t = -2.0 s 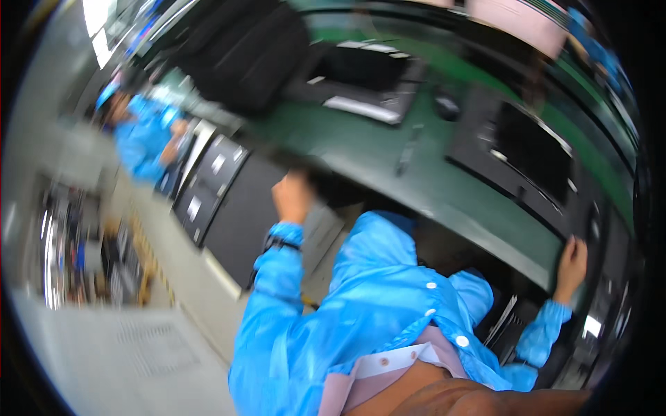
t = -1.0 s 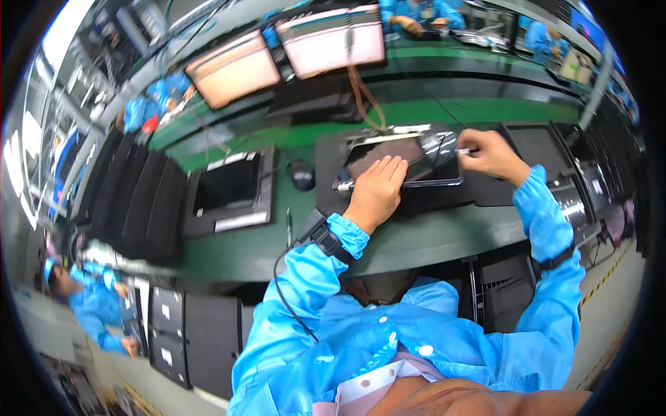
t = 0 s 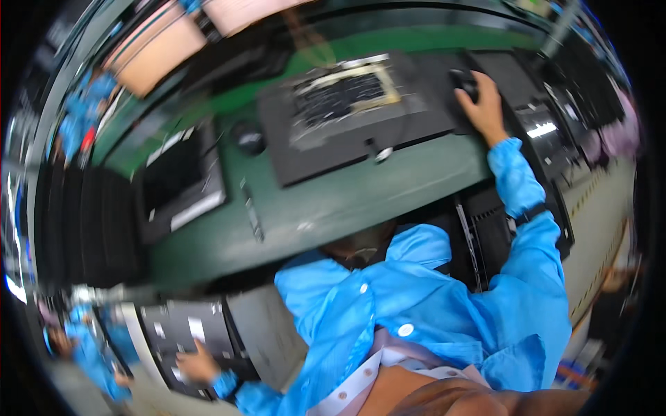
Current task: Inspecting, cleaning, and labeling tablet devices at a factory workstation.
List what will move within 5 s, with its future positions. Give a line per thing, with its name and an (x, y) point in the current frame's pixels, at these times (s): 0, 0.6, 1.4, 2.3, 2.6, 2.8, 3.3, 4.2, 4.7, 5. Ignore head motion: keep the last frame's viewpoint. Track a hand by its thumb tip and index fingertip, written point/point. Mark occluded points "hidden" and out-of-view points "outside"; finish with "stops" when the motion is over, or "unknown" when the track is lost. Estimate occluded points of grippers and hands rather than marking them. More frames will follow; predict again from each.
gray tablet in plastic film: hidden hidden (550, 228) (550, 231) (523, 230) (458, 225) (257, 191) (269, 188) (361, 101) (369, 98)
black cable with white-taped plug: (384, 155) (384, 155) (384, 155) (384, 155) (384, 155) (384, 155) (389, 160) (344, 180) (434, 79) (426, 84)
left hand: (193, 338)/(184, 350) (361, 220)/(361, 213) (351, 212)/(353, 207) (394, 264)/(403, 252) (416, 228)/(423, 215) (381, 174)/(425, 200) (248, 218)/(261, 206) (272, 215)/(282, 198) (405, 169)/(413, 174) (342, 154)/(300, 107)
right hand: (459, 90)/(470, 71) (462, 89)/(473, 74) (515, 243)/(524, 242) (577, 262)/(578, 252) (563, 242)/(563, 229) (511, 209)/(510, 204) (393, 162)/(385, 149) (352, 189)/(346, 175) (423, 94)/(409, 89) (419, 92)/(409, 89)

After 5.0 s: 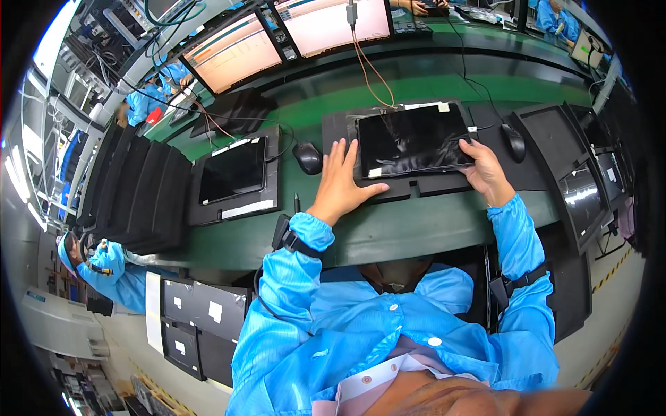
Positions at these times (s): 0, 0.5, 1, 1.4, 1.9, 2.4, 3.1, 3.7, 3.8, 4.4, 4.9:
gray tablet in plastic film: (232, 171) (232, 171) (232, 171) (232, 171) (232, 171) (232, 170) (231, 366) (221, 361) stops
black cable with plug: (272, 159) (272, 159) (272, 159) (272, 159) (272, 159) (262, 144) (292, 173) (292, 173) (292, 173) hidden hidden
left hand: (384, 187)/(354, 139) (386, 177)/(364, 144) (387, 174)/(364, 145) (395, 173)/(371, 144) (268, 195)/(243, 175) (241, 185)/(233, 171) (220, 373)/(221, 368) (216, 364)/(214, 375) (210, 360)/(206, 369) (252, 269)/(249, 262) (352, 249)/(355, 245)
right hand: (461, 139)/(453, 136) (456, 171)/(457, 147) (449, 153)/(457, 134) (429, 119)/(432, 107) (297, 154)/(292, 143) (267, 142)/(267, 131) (306, 162)/(305, 139) (307, 166)/(303, 146) (306, 167)/(302, 148) (361, 133)/(367, 119) (562, 192)/(571, 167)

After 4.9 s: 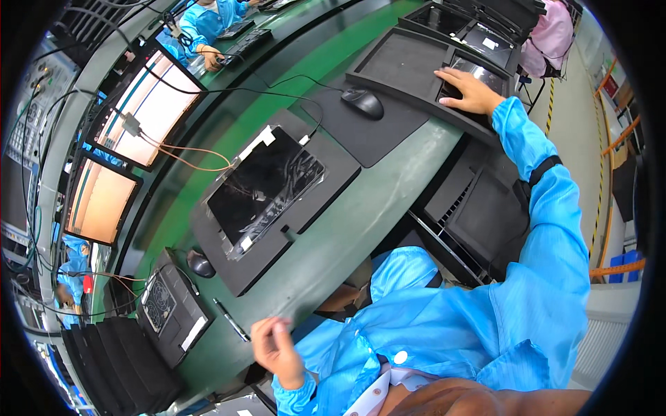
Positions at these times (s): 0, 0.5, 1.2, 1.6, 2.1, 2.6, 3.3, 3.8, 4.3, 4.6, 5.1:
gray tablet in plastic film: (476, 88) (470, 86) (396, 154) (241, 396) (256, 389) (257, 383) (261, 379) (187, 378) (164, 313) (163, 312) (164, 325)
black pen: (231, 319) (231, 319) (231, 319) (231, 319) (231, 319) (231, 319) (231, 319) (231, 319) (231, 319) (231, 319) (244, 327)
black cable with plug: hidden hidden hidden (197, 279) (224, 344) (243, 353) (250, 345) (166, 270) (166, 270) (166, 270) hidden
left hand: (278, 323)/(278, 318) (427, 131)/(419, 98) (413, 196)/(368, 164) (251, 405)/(245, 399) (273, 406)/(264, 399) (275, 400)/(266, 392) (274, 395)/(268, 388) (169, 367)/(161, 361) (187, 328)/(159, 325) (183, 324)/(159, 321) (240, 391)/(227, 391)
right hand: (444, 102)/(437, 72) (425, 71)/(429, 71) outside/(327, 39) (201, 277)/(197, 277) (216, 352)/(208, 351) (236, 359)/(228, 361) (238, 346)/(233, 357) (195, 331)/(199, 330) (180, 297)/(192, 282) (200, 303)/(193, 278) (242, 319)/(236, 322)

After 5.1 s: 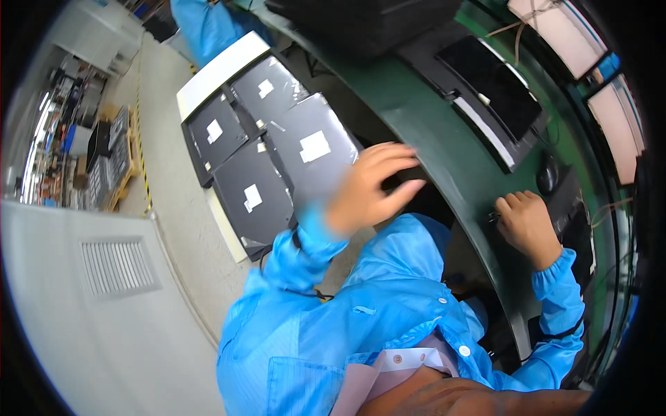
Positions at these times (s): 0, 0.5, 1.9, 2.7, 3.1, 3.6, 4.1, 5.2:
gray tablet in plastic film: (314, 149) (314, 149) (314, 149) (314, 149) (319, 150) (308, 147) (280, 104) (280, 104)
gray tablet in plastic film: (253, 196) (253, 196) (253, 196) (253, 196) (256, 197) (248, 189) (214, 144) (225, 135)
black pen: (495, 216) (334, 145) (265, 194) (424, 252) (348, 183) (351, 181) (531, 297) (374, 256)
black foam tray: (283, 175) (283, 175) (283, 175) (283, 175) (286, 177) (278, 169) (236, 127) (248, 115)
black foam tray: (568, 378) (568, 378) (568, 378) (568, 378) (568, 378) (568, 378) (568, 378) (331, 231)
left hand: (411, 182)/(412, 160) (282, 236)/(254, 206) (260, 230)/(252, 214) (316, 224)/(295, 197) (316, 223)/(302, 187) (317, 209)/(298, 179) (254, 154)/(243, 130) (189, 234)/(189, 226)
right hand: (503, 217)/(506, 213) (317, 149)/(318, 149) (258, 203)/(259, 198) (406, 236)/(405, 221) (347, 202)/(335, 176) (347, 187)/(337, 167) (518, 274)/(533, 263) (389, 267)/(381, 262)

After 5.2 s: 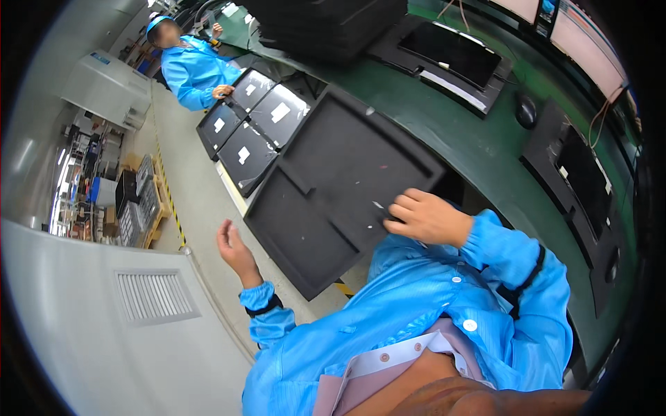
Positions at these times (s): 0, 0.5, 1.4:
black pen: (383, 211) (410, 209) (602, 253)
black foam tray: (338, 187) (334, 174) (351, 143)
left hand: (223, 229)/(223, 224) (359, 195)/(355, 179) (459, 113)/(466, 83)
right hand: (403, 226)/(394, 221) (399, 215)/(392, 199) (597, 259)/(592, 273)

